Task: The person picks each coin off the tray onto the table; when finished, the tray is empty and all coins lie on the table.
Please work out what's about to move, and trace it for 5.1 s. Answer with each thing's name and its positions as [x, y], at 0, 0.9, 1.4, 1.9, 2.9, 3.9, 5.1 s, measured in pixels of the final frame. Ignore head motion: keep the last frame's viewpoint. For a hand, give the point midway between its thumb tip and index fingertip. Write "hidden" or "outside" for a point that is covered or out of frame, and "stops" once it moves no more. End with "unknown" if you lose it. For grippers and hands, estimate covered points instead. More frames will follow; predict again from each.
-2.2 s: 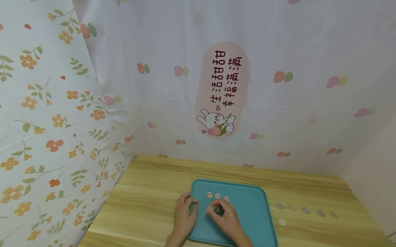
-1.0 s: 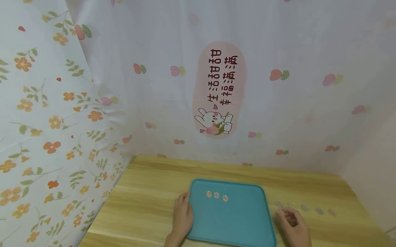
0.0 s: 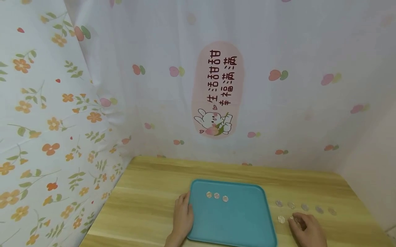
right hand: [294, 218] [296, 209] [253, 193] [231, 195] [226, 200] [229, 202] [224, 202]

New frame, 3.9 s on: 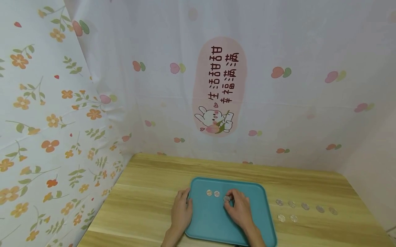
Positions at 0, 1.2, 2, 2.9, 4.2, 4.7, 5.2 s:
silver coin: [226, 198] [223, 199] [230, 199] [292, 211] [305, 219] stops
right hand: [229, 200] [224, 201] [233, 199] [295, 213] [309, 218] [280, 198] [232, 193]

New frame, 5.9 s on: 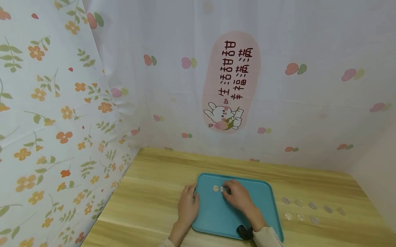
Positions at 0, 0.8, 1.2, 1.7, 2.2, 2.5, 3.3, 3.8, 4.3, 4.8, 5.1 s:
silver coin: [223, 189] [223, 190] [226, 192] [247, 196] [273, 205] [292, 212] [331, 224] stops
right hand: [225, 190] [223, 191] [226, 194] [246, 196] [272, 205] [295, 211] [335, 225] [334, 225] [332, 216] [269, 191] [242, 187]

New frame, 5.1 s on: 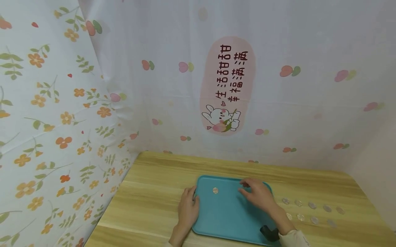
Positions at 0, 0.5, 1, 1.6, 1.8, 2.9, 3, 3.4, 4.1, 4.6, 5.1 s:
silver coin: [215, 190] [215, 190] [215, 190] [213, 191] [213, 191] [216, 190] [216, 190] [216, 192] [253, 188] [309, 203] [344, 223]
right hand: [241, 188] [221, 191] [217, 193] [215, 193] [215, 193] [216, 192] [216, 192] [217, 196] [251, 190] [311, 202] [347, 223]

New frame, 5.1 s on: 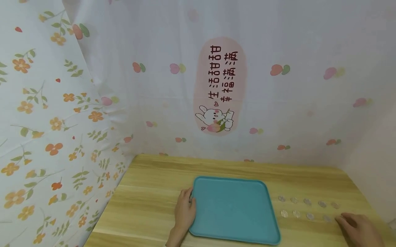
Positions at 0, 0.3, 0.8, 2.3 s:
right hand: [342, 217] [341, 216] [336, 212] [271, 202]

